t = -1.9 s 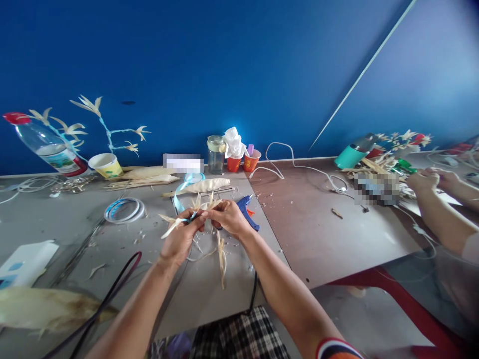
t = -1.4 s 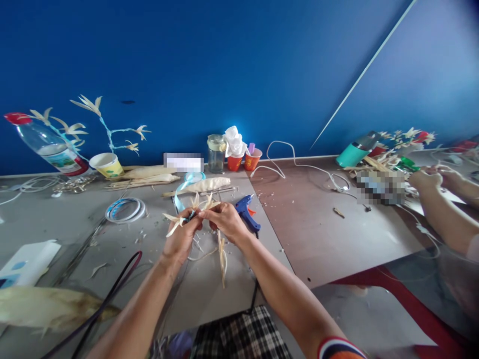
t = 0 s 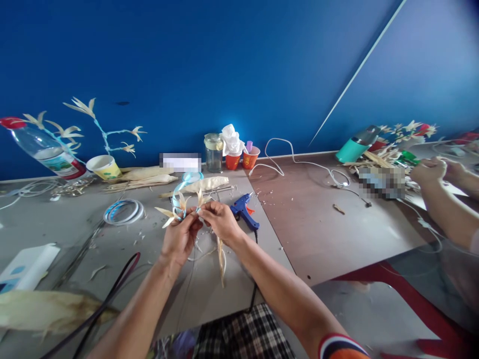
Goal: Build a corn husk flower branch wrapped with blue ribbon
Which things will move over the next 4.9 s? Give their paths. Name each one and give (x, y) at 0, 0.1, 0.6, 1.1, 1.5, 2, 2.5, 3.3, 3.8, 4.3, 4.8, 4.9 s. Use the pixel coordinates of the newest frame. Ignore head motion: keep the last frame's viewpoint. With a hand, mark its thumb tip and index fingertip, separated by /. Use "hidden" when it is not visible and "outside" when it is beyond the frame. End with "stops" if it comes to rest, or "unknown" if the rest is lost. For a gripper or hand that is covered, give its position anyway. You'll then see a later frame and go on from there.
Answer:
corn husk flower branch with blue-wrapped stems: (189, 211) (188, 210) (182, 208) stops
blue hot glue gun: (242, 209) (242, 209) (242, 209) (242, 209) (239, 209) (244, 201) (217, 218) stops
left hand: (199, 212)/(196, 210) (198, 211)/(195, 211) (192, 210)/(187, 210) stops
right hand: (198, 211)/(201, 214) (197, 210)/(200, 215) (213, 205)/(209, 201) (238, 210)/(242, 214) (242, 223)/(247, 213) (234, 218)/(230, 208) (214, 230)/(219, 226) (213, 231)/(218, 229) (215, 230)/(222, 229) stops

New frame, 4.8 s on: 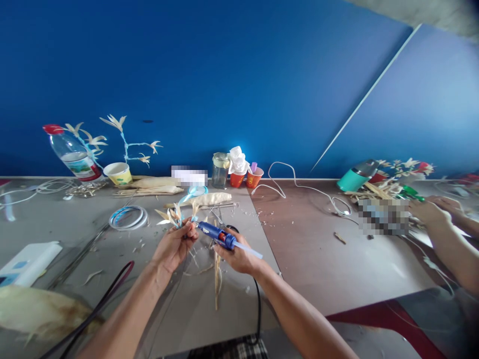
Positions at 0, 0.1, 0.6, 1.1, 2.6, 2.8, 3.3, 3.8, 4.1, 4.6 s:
corn husk flower branch with blue-wrapped stems: (185, 217) (185, 217) (185, 217) (185, 218) (189, 221) (191, 223) (191, 224) (192, 225) (194, 228) (191, 225)
blue hot glue gun: (219, 235) (220, 234) (221, 234) (236, 219) (244, 227) stops
left hand: (194, 223)/(190, 222) (194, 224)/(190, 223) (194, 223)/(191, 223) (193, 223)/(191, 222) (201, 228)/(198, 225) (204, 229)/(203, 226) (205, 229)/(202, 232) (209, 232)/(203, 235) (210, 231)/(202, 237) (205, 228)/(200, 232)
right hand: (216, 245)/(220, 243) (216, 244)/(222, 243) (217, 244)/(221, 242) (235, 228)/(239, 223) (202, 223)/(202, 225) (202, 222)/(206, 228) (209, 216)/(205, 225) (204, 222)/(207, 226) (206, 223)/(207, 231) (205, 222)/(204, 224)

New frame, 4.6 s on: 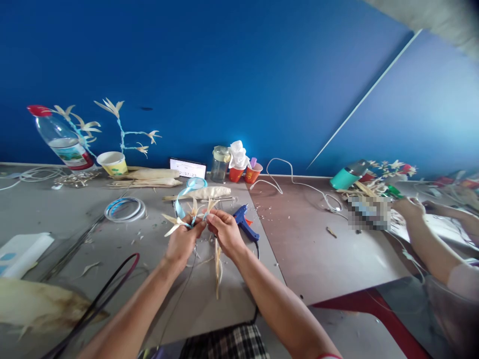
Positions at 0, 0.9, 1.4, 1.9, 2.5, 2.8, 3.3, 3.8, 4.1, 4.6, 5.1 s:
corn husk flower branch with blue-wrapped stems: (193, 217) (192, 217) (195, 219) (194, 219) (195, 218) (201, 212) (210, 212) (203, 210) (201, 210) (198, 212) (197, 214)
left hand: (206, 221)/(202, 225) (206, 222)/(201, 227) (212, 225)/(205, 229) (210, 223)/(205, 228) (211, 223)/(210, 223) (211, 223)/(213, 223) (205, 219)/(210, 219) (207, 222)/(204, 219) stops

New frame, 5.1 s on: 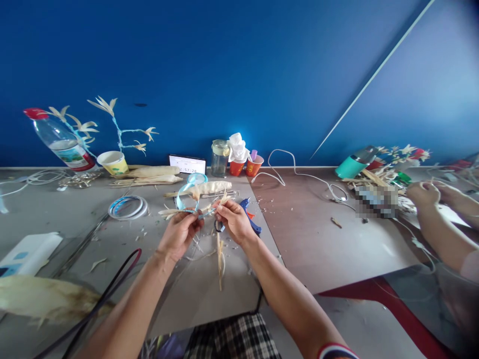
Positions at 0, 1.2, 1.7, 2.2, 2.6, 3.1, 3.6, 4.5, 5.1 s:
blue hot glue gun: (247, 212) (247, 212) (247, 212) (247, 212) (240, 215) (232, 223) (225, 222) stops
left hand: (201, 212)/(200, 213) (205, 217)/(201, 209) (203, 214)/(200, 213) (198, 210)/(195, 209) (200, 212)/(198, 211) (197, 211)/(198, 209) (196, 208)/(196, 209) stops
right hand: (217, 207)/(215, 207) (218, 207)/(217, 208) (218, 207)/(217, 206) (240, 215)/(242, 212) (248, 225)/(249, 215) (236, 237)/(233, 229) (225, 235)/(224, 234) (222, 237)/(225, 237) (221, 238)/(227, 238)

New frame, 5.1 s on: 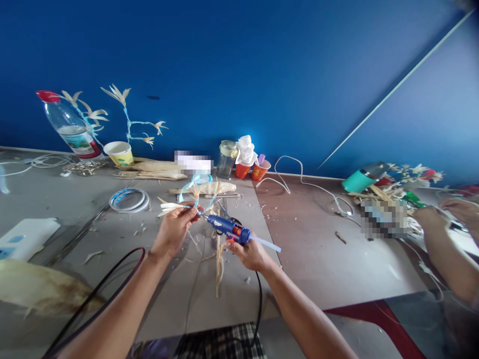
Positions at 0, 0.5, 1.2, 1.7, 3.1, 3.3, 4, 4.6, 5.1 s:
corn husk flower branch with blue-wrapped stems: (193, 202) (193, 202) (192, 202) (194, 202) (198, 208) (198, 209) stops
blue hot glue gun: (230, 229) (231, 229) (235, 228) (245, 221) (253, 230) stops
left hand: (199, 208)/(198, 205) (200, 207)/(198, 205) (198, 207)/(198, 206) (199, 207)/(197, 205) (206, 216)/(201, 223) (205, 219)/(197, 227) (202, 220)/(198, 223) (207, 220)/(203, 223) (209, 219)/(205, 222)
right hand: (223, 241)/(229, 243) (222, 242)/(228, 242) (228, 244)/(229, 236) (244, 230)/(250, 226) (210, 218)/(207, 224) (209, 221)/(202, 225) (208, 222)/(203, 227) (209, 220)/(208, 227) (211, 216)/(212, 222)

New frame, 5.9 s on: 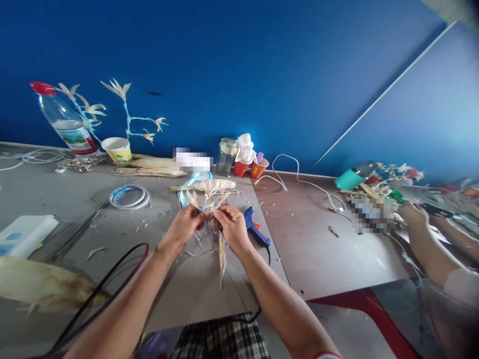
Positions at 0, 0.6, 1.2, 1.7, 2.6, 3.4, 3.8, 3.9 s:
left hand: (213, 212)/(207, 213) (211, 209)/(204, 211) (207, 206)/(206, 208) (206, 207)/(204, 213) (205, 206)/(202, 205) stops
right hand: (214, 210)/(214, 215) (207, 222)/(211, 213) (211, 216)/(218, 207) (220, 210)/(210, 212) (225, 209)/(223, 205) (226, 203)/(226, 210) (223, 203)/(220, 217) (219, 207)/(215, 219)

